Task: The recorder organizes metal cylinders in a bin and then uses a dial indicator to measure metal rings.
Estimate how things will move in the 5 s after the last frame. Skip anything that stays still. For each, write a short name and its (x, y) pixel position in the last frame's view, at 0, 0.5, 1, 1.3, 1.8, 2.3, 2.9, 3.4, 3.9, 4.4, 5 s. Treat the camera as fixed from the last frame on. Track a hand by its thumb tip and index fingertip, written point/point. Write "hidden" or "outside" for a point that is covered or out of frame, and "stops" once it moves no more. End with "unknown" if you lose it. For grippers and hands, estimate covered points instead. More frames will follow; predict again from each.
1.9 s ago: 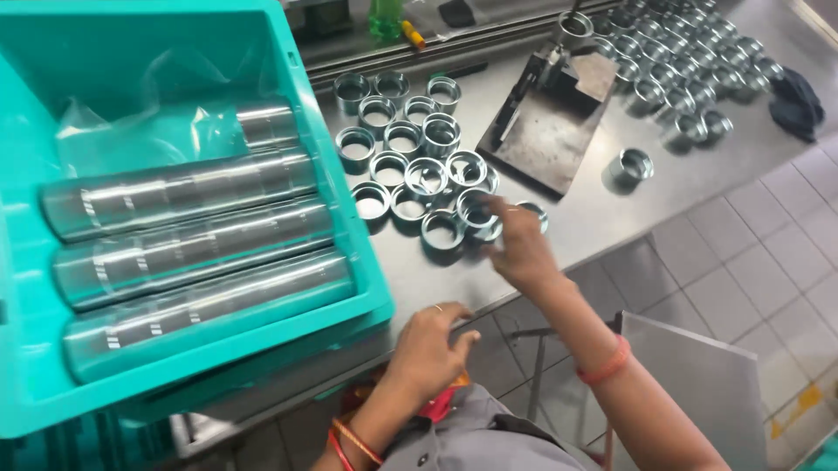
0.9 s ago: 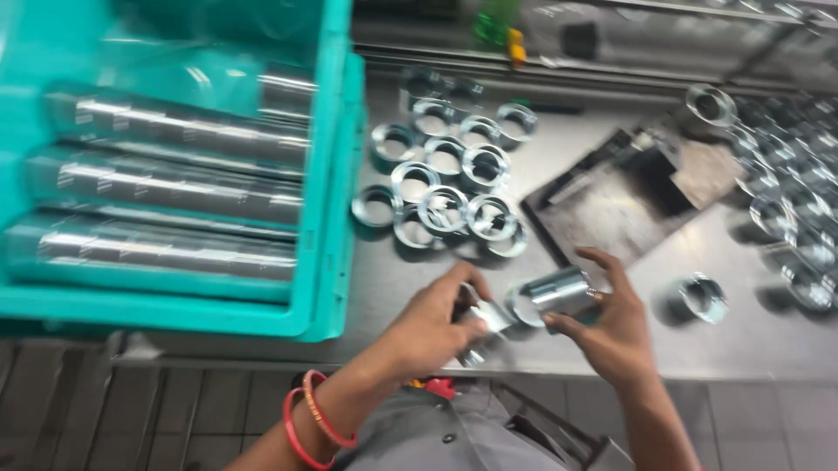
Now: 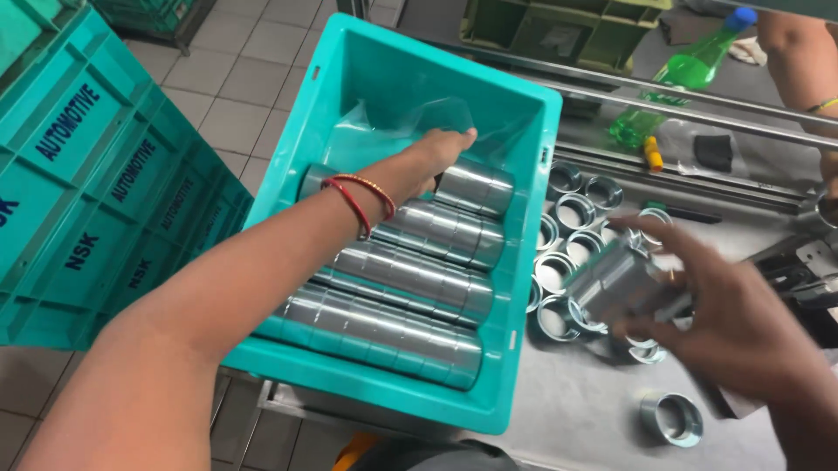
short stack of metal rings: (618, 284) (422, 176) stops
shiny metal rings: (673, 420) (673, 420) (673, 420) (673, 435) (702, 370) (664, 344) (470, 167) (370, 163) (379, 155) stops
shiny metal ring: hidden hidden hidden hidden hidden hidden (622, 358) (622, 358) (645, 341) (704, 312) (357, 163)
left hand: (472, 131)/(454, 138) (382, 153)/(387, 143) (346, 144)/(344, 134) (318, 250)/(324, 191) (337, 306)/(318, 265) (350, 313)/(325, 269) (347, 311)/(326, 269) (347, 308)/(326, 264) (340, 302)/(319, 263) (353, 304)/(332, 266) (356, 305)/(334, 271)
right hand: (611, 327)/(615, 218) (451, 165)/(395, 172) (561, 241)/(534, 212) (629, 466)/(650, 399) (678, 389)/(727, 349) (637, 371)/(640, 315) (490, 203)/(431, 141) (380, 160)/(341, 166) (613, 373)/(631, 332) (693, 340)/(730, 285) (373, 147)/(333, 148)

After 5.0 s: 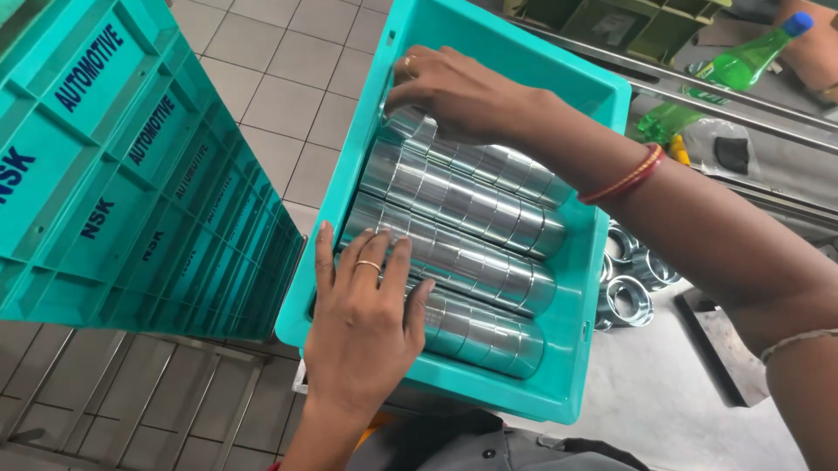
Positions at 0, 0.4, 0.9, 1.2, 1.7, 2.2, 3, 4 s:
shiny metal ring: (407, 130) (396, 105) stops
short stack of metal rings: (627, 302) (627, 302) (642, 302) (664, 306) (666, 140) (546, 109) (552, 118) (552, 118)
short stack of metal rings: (663, 261) (663, 261) (663, 261) (663, 261) (663, 261) (663, 261) (656, 262) (540, 85)
right hand: (428, 112)/(385, 112) (599, 171)/(583, 151) (616, 330)/(635, 298) (649, 330)/(652, 278) (649, 197)/(670, 60) (572, 116)/(549, 81) (653, 294)/(662, 244) (545, 119)/(539, 28)

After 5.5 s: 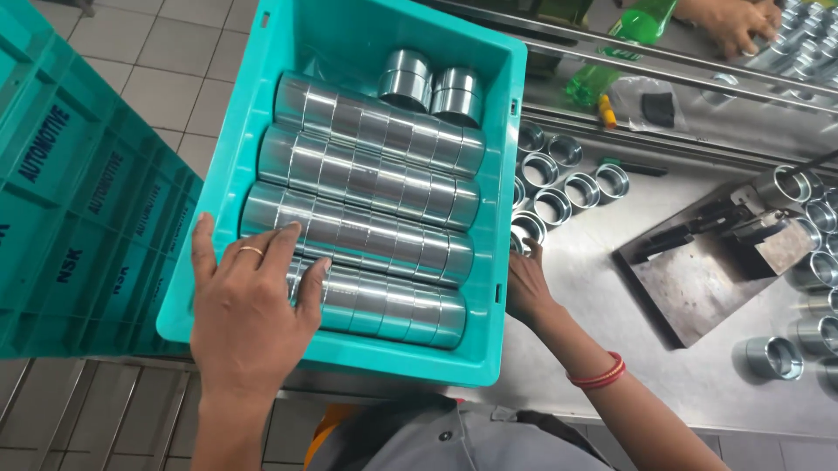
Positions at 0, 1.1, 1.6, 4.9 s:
teal bin of metal rings: (354, 190) (354, 190) (354, 190) outside
short stack of metal rings: (524, 235) (339, 49) (342, 59) hidden
left hand: (322, 263)/(293, 231) (319, 277)/(291, 233) (291, 285)/(285, 268) outside
right hand: (488, 281)/(483, 258) (350, 77)/outside (434, 33)/(434, 16) (309, 295)/(320, 293)

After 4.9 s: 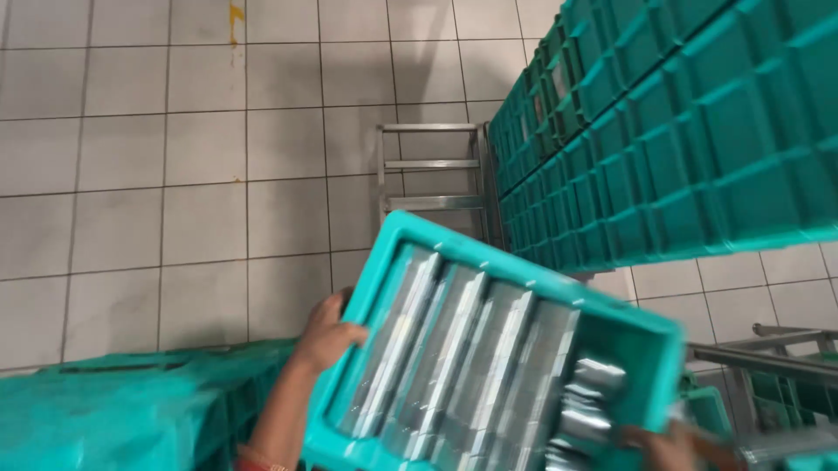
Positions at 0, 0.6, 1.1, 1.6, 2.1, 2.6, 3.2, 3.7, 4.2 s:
teal bin of metal rings: (491, 366) (396, 287) (407, 224) (410, 234) (425, 238) stops
left hand: (360, 336)/(364, 313) (327, 316)/(320, 300) (353, 234)/(350, 226) (362, 237)/(351, 243) (350, 284)/(342, 284) unknown
right hand: (613, 411)/(613, 417) (475, 286)/(475, 286) (469, 240)/(478, 242) (477, 251)/(487, 246) (448, 335)/(460, 320) (417, 358)/(426, 330) outside outside outside

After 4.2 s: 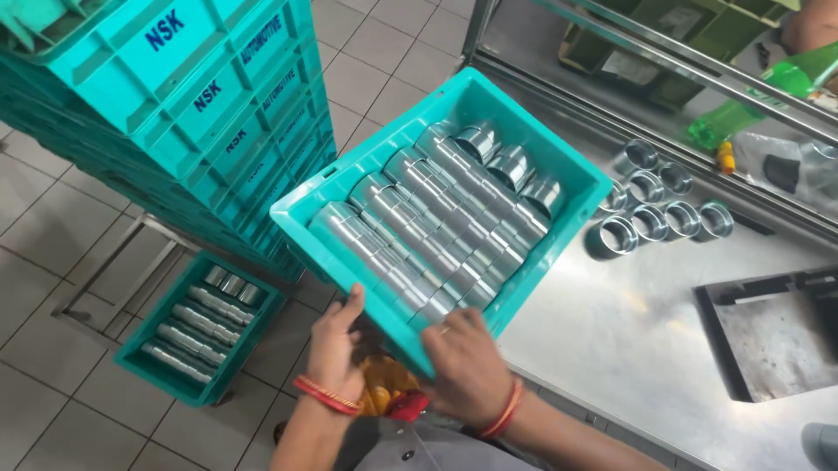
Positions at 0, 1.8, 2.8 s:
teal bin of metal rings: (443, 222) (274, 315) (79, 353)
left hand: (358, 288)/(365, 295) (82, 411)/(92, 406) outside
right hand: (438, 381)/(436, 350) (388, 255)/(388, 263) (179, 285)/(185, 280)

